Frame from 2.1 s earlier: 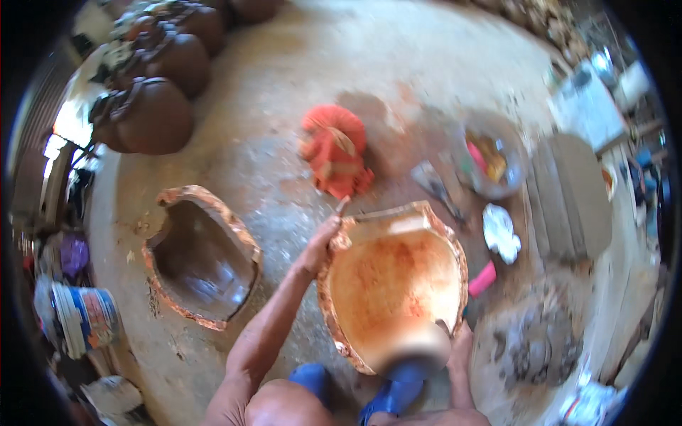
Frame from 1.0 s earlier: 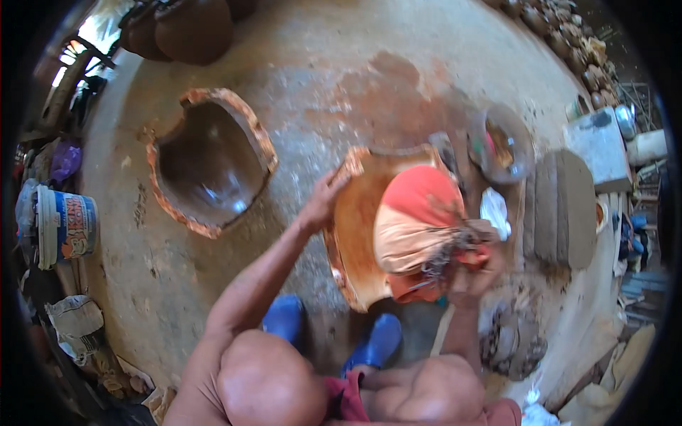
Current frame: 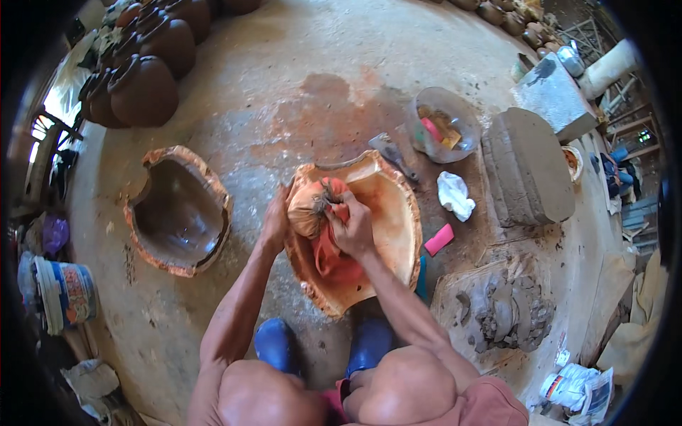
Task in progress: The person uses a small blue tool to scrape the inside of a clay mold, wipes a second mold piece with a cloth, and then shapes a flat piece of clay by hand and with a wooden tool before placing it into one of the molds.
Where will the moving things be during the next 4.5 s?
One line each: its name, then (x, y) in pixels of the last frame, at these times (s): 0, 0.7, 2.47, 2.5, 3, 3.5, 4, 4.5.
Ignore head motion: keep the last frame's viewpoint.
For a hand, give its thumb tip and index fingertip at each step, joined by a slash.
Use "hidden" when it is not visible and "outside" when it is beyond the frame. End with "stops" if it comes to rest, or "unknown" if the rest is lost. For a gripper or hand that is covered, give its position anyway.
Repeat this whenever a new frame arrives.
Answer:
orange-stained plaster mold half: (357, 234) (359, 238) (354, 239) (349, 240) (351, 226) (330, 233) (321, 238) (321, 238)
red cloth bundle: (325, 222) (349, 179) (354, 211) (347, 208) (285, 120) (290, 123) stops
pink plastic scraper: (439, 240) (439, 240) (439, 240) (439, 240) (439, 240) (437, 237) (406, 270) (501, 223)
left hand: (282, 185)/(303, 186) (308, 182)/(317, 176) (302, 191)/(308, 182) (296, 192)/(302, 184) (322, 228)/(298, 203) (269, 252)/(265, 235) (240, 337)/(211, 311) (325, 349)/(280, 321)
right hand: (332, 211)/(334, 202) (360, 175)/(366, 169) (358, 192)/(363, 180) (351, 185)/(357, 172) (279, 112)/(282, 103) (441, 231)/(456, 224) (407, 275)/(410, 266) (503, 228)/(502, 223)

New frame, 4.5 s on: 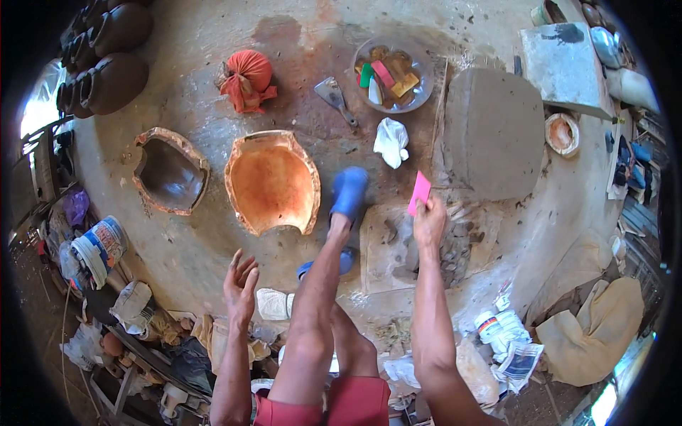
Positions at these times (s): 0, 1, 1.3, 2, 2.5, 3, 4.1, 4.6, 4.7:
pink plastic scraper: (420, 193) (426, 88) (427, 93) (525, 82) (476, 71) (478, 207) (484, 158) (509, 77) (504, 107)
left hand: (255, 270)/(238, 251) (417, 180)/(405, 175) (422, 182)/(417, 180) (474, 78)/(452, 76) (448, 79)/(445, 85) (442, 197)/(457, 198) (453, 192)/(469, 203) (462, 193)/(476, 206) (458, 193)/(472, 206)
right hand: (420, 198)/(424, 192) (423, 87)/(430, 82) (428, 97)/(430, 90) (524, 95)/(523, 92) (488, 81)/(483, 76) (487, 211)/(481, 200) (495, 165)/(489, 155) (520, 86)/(514, 80) (516, 115)/(508, 108)

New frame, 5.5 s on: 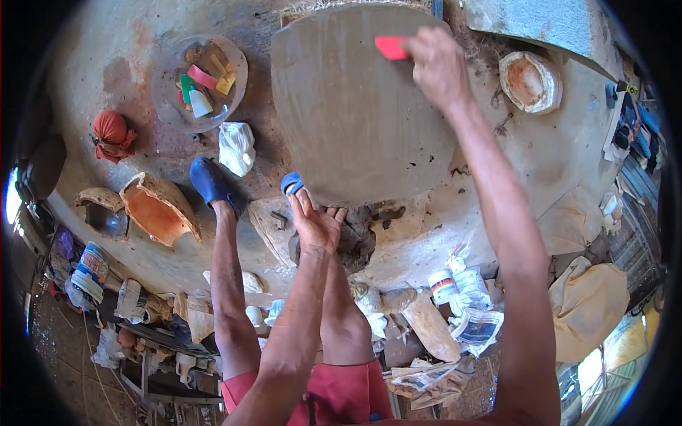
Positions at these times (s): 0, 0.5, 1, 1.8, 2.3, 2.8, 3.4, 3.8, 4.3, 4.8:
pink plastic scraper: (392, 47) (409, 180) (421, 108) (432, 167) (304, 196) (443, 101) (306, 188) (254, 210) (250, 175) (250, 175)
long dark bow-shaped wire clay cutter: (438, 9) (438, 9) (438, 9) (438, 9) (438, 9) (438, 9) (438, 9) (438, 9) (431, 70) (466, 59)
left hand: (287, 197)/(312, 181) (289, 190)/(309, 180) (297, 191)/(309, 180) (297, 191)/(310, 187) (288, 189)/(321, 195) (297, 193)/(321, 189) (277, 197)/(322, 189) (204, 221)/(218, 218) (168, 231)/(153, 223) (307, 194)/(288, 161)
right hand: (423, 56)/(409, 50) (424, 187)/(416, 179) (446, 113)/(433, 107) (436, 189)/(434, 173) (319, 211)/(317, 206) (430, 102)/(434, 107) (323, 197)/(324, 194) (282, 224)/(283, 212) (422, 116)/(425, 105) (451, 141)/(460, 130)

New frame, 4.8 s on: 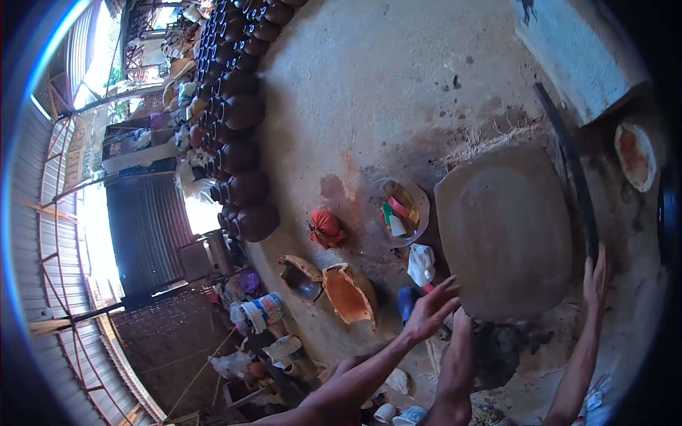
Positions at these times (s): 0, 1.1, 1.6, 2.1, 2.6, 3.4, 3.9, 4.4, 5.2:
long dark bow-shaped wire clay cutter: (575, 170) hidden (485, 212) (493, 189) (477, 189) (467, 195) (483, 194) (498, 197) (511, 213)
left hand: (456, 299)/(451, 276) outside (456, 275)/(448, 213) (424, 214)/(423, 199) (410, 220)/(410, 206) (404, 229)/(410, 213) (414, 227)/(421, 210) (423, 219)/(428, 204) (429, 229)/(436, 216)
right hand: (591, 258)/(601, 243) (566, 425)/(567, 416) (578, 345)/(606, 319) (592, 169)/(584, 144) (575, 158)/(559, 140) (560, 163)/(543, 148) (578, 158)/(560, 144) (590, 173)/(574, 152) (597, 193)/(592, 179)

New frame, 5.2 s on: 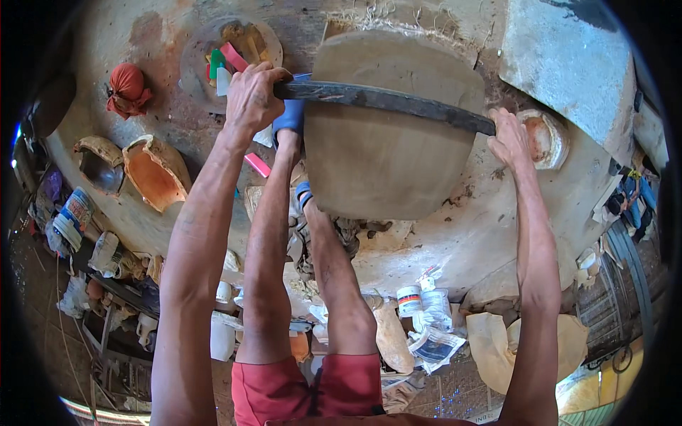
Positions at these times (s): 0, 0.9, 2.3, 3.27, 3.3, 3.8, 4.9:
long dark bow-shaped wire clay cutter: (386, 100) (341, 214) (443, 137) (324, 218) stops
flat gray clay slab: (389, 130) (389, 130) (389, 130) (395, 146) (395, 146) (405, 159) (266, 330)
left hand: (271, 93)/(286, 78) (274, 197)/(286, 182) (319, 219)/(301, 201) (331, 219)/(331, 186) (340, 225)/(350, 186) (376, 238)/(409, 211) unknown
right hand: (495, 137)/(494, 123) (409, 251)/(414, 237) (421, 190)/(435, 188) (393, 215)/(402, 216) (396, 218)/(407, 221) (412, 229)/(404, 194) (287, 341)/(291, 308)

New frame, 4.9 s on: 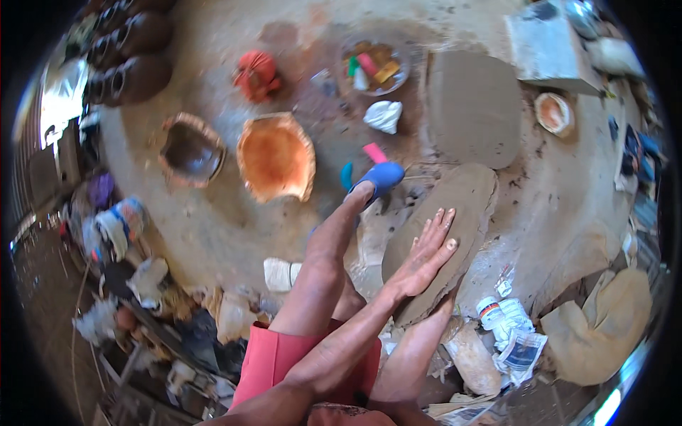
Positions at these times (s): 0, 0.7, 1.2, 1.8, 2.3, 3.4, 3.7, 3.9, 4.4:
orange-stained plaster mold half: (275, 158) (275, 158) (275, 158) (275, 158) (275, 158) (275, 158) (275, 158) (275, 158) (279, 120)
flat gray clay slab: (442, 243) (296, 196) (276, 172) (272, 170) (271, 170) (268, 171) (272, 169) (272, 169) (285, 167)
right hand: (459, 259)/(446, 241) (302, 191)/(307, 176) (286, 175)/(308, 161) (301, 181)/(309, 175) (299, 173)/(305, 165) (310, 164)/(318, 146) (315, 165)/(323, 146) (322, 162)/(334, 142) (325, 187)/(325, 180)

